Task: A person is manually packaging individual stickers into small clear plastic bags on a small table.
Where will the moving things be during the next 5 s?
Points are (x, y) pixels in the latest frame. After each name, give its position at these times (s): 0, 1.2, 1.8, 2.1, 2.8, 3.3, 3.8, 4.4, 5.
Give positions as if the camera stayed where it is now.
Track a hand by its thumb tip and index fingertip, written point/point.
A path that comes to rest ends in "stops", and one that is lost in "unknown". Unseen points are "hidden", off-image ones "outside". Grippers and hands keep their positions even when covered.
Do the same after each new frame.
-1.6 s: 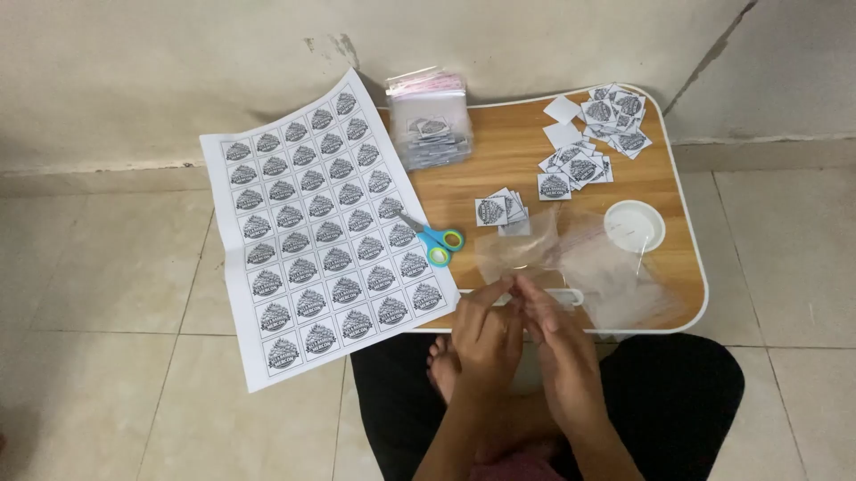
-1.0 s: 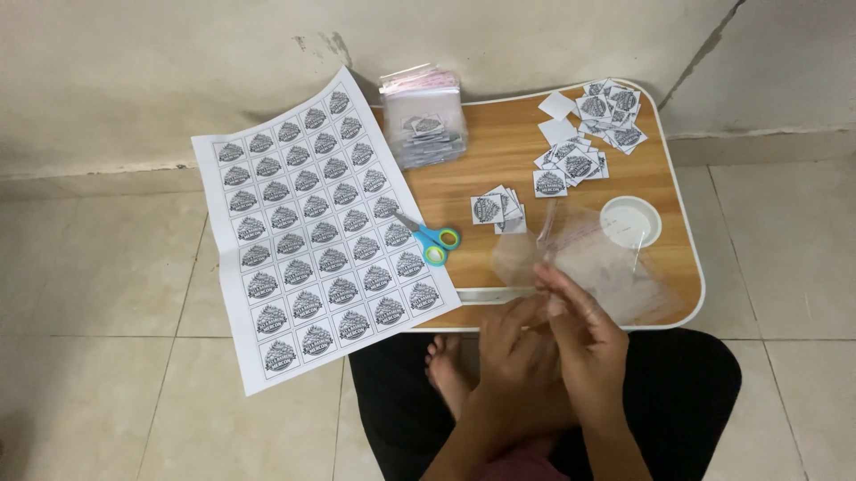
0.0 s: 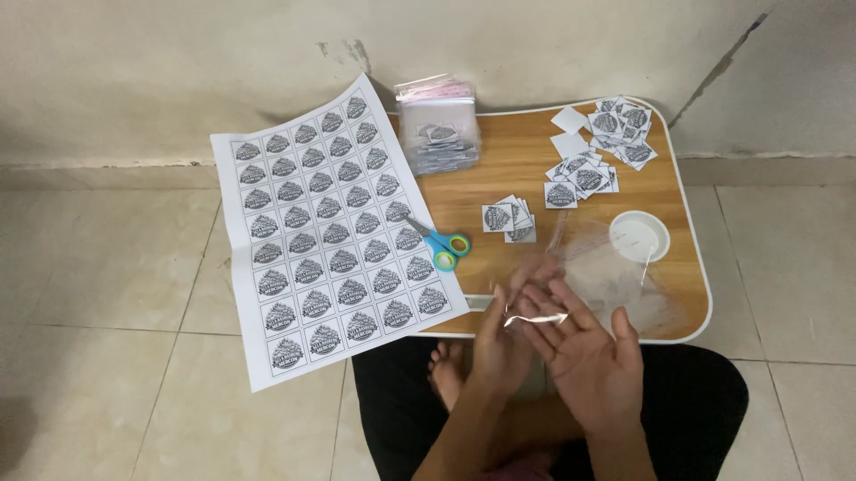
small clear plastic bag: (535, 302) (563, 302) (492, 299) (479, 289) (459, 284) (445, 286) (447, 283) (465, 278) (477, 281)
square white logo sticker: (498, 218) (498, 218) (498, 218) (498, 218) (498, 218) (498, 218) (498, 218) (517, 302) (477, 295)
left hand: (499, 288)/(538, 262) (548, 337)/(568, 338) (489, 296)/(465, 244) (443, 272)/(437, 232) (422, 270)/(418, 233) (406, 272)/(408, 236) (408, 266)/(412, 232) (440, 263)/(437, 228) (453, 275)/(449, 229)
right hand: (617, 307)/(550, 285) (655, 305)/(577, 262) (583, 317)/(523, 310) (673, 401)/(615, 365) (643, 370)/(650, 367) (515, 215)/(514, 204) (507, 207)/(507, 209) (543, 299)/(542, 293) (518, 318)/(498, 312)

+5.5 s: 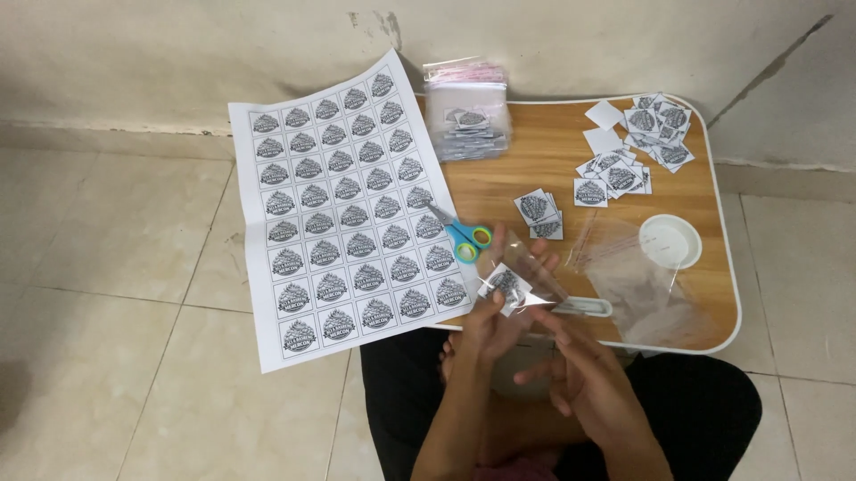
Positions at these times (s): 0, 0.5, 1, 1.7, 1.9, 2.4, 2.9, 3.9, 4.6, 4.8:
small clear plastic bag: (518, 281) (526, 282) (547, 288) (558, 317) (563, 332) (544, 308) (629, 312) (526, 163) (476, 103) (476, 105)
square white logo sticker: (506, 289) (508, 289) (523, 297) (528, 317) (530, 324) (502, 306) (578, 329) (515, 195) (476, 122) (476, 123)
left hand: (503, 297)/(501, 224) (501, 292)/(518, 234) (502, 282)/(512, 277) (522, 317)/(525, 307) (528, 331)/(532, 321) (495, 313)/(510, 299) (573, 342)/(583, 330) (489, 197)/(487, 196) (460, 103)/(447, 116) (461, 101)/(439, 82)
right hand: (564, 334)/(532, 313) (569, 331)/(539, 309) (607, 329)/(578, 321) (609, 344)/(565, 327) (609, 353)/(550, 336) (646, 386)/(620, 366) (603, 358)/(602, 341) (539, 281)/(530, 278) (534, 286)/(535, 272) (531, 288)/(532, 273)

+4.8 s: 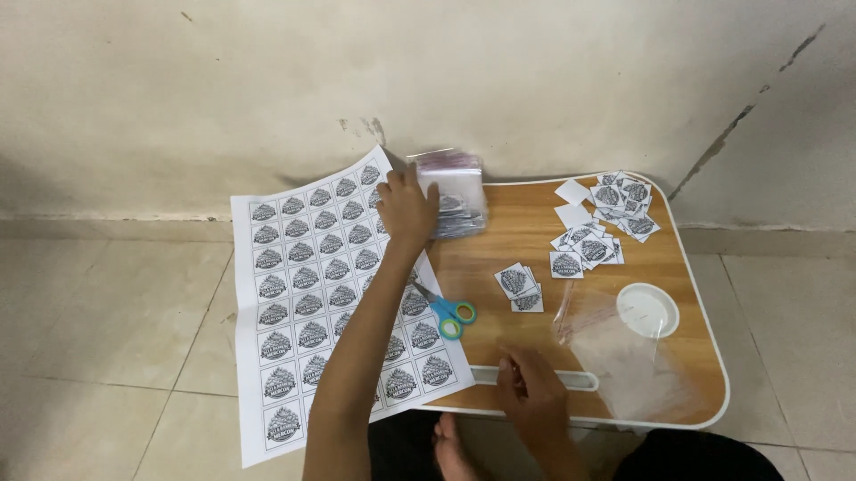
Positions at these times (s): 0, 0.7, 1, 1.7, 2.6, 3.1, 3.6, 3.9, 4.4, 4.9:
small clear plastic bag: hidden (620, 343) (617, 346) (592, 350) (585, 366) (580, 360) (574, 343) (578, 337) (601, 392) (622, 413)
left hand: (435, 188)/(415, 172) (517, 318)/(512, 298) (569, 374)/(564, 337) (570, 353)/(562, 346) (595, 397)/(591, 398) (573, 389)/(576, 364) (583, 394)/(587, 369) (602, 410)/(607, 386) (617, 457)/(633, 431) (583, 473)/(569, 386)
right hand: (505, 367)/(506, 352) (570, 354)/(574, 339) (583, 343)/(618, 321) (583, 382)/(588, 346) (604, 388)/(614, 368) (614, 405)/(635, 395) (631, 412)/(603, 379) (657, 407)/(599, 365) (710, 420)/(618, 361) outside/(623, 369)

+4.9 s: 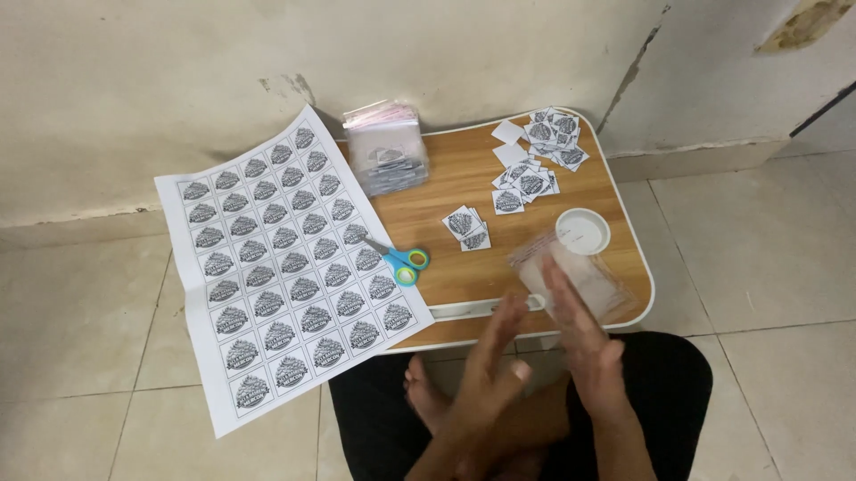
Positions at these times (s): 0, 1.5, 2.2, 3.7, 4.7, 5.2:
small clear plastic bag: (551, 307) (416, 305) (422, 298) (468, 306) (490, 315) (504, 325)
square white logo sticker: (460, 223) (462, 221) (502, 270) (451, 304) (466, 298) (480, 309)
left hand: (526, 369)/(512, 302) (368, 285)/(378, 251) (373, 281)/(377, 249) (438, 292)/(445, 250) (442, 290)/(469, 265) (450, 302)/(480, 274)
right hand: (618, 345)/(551, 273) (461, 221)/(469, 206) (511, 261)/(526, 253) (533, 329)/(476, 329) (530, 371)/(529, 339) (549, 360)/(547, 348)

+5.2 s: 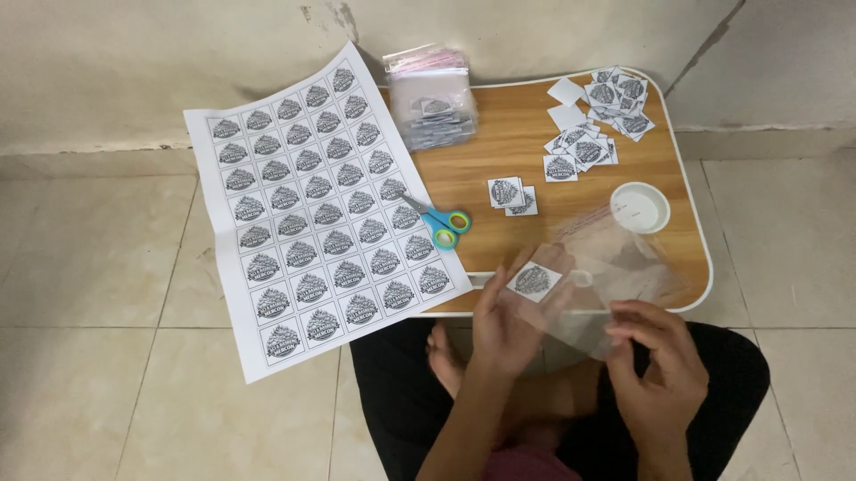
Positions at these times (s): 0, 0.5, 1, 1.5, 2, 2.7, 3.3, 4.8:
small clear plastic bag: (562, 302) (593, 304) (602, 280) (597, 299) (590, 277) (470, 98) (440, 83) (461, 67)
square white logo sticker: (534, 282) (547, 303) (558, 297) (588, 319) (591, 309) (477, 127) (435, 96) (459, 83)
left hand: (502, 271)/(535, 245) (539, 304)/(545, 290) (547, 299)/(551, 289) (554, 301)/(562, 292) (555, 284)/(556, 277) (450, 117)/(449, 112) (411, 78)/(406, 69) (589, 264)/(574, 223)
right hand: (610, 343)/(613, 332) (661, 320)/(660, 313) (622, 338)/(631, 309) (605, 318)/(595, 314) (596, 304)/(586, 286) (670, 265)/(665, 246) (647, 265)/(646, 246) (670, 252)/(642, 246)

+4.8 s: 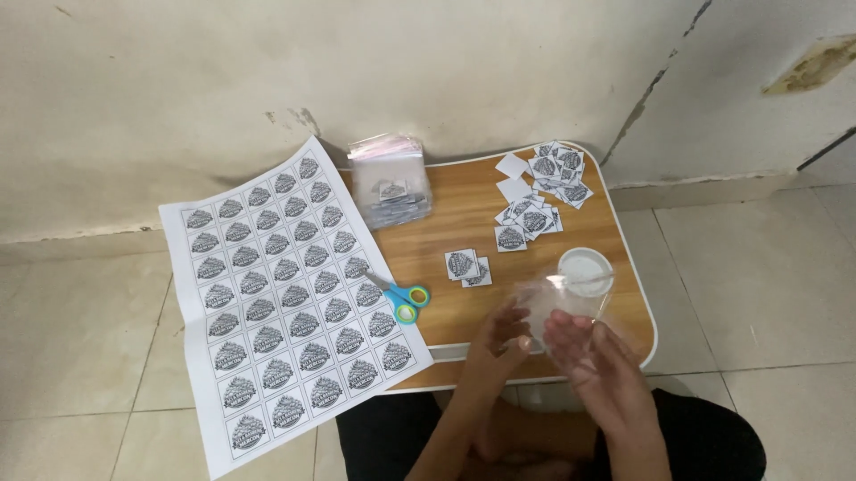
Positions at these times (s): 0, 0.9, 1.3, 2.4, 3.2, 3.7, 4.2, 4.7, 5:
small clear plastic bag: (559, 305) (536, 304) (497, 301) (492, 332) (529, 329) (524, 350) (513, 340) (510, 345) (488, 323)
left hand: (529, 344)/(516, 302) (516, 328)/(511, 327) (506, 322)/(512, 321) (479, 339)/(484, 332) (482, 336)/(483, 329) (487, 338)/(490, 336) (516, 355)/(500, 303) (487, 323)/(479, 274) (450, 300)/(449, 272)
right hand: (600, 329)/(576, 323) (612, 335)/(603, 319) (586, 338)/(548, 313) (569, 355)/(534, 339) (581, 356)/(536, 325) (579, 352)/(528, 331) (569, 346)/(521, 315) (545, 351)/(514, 329) (526, 266)/(520, 251)

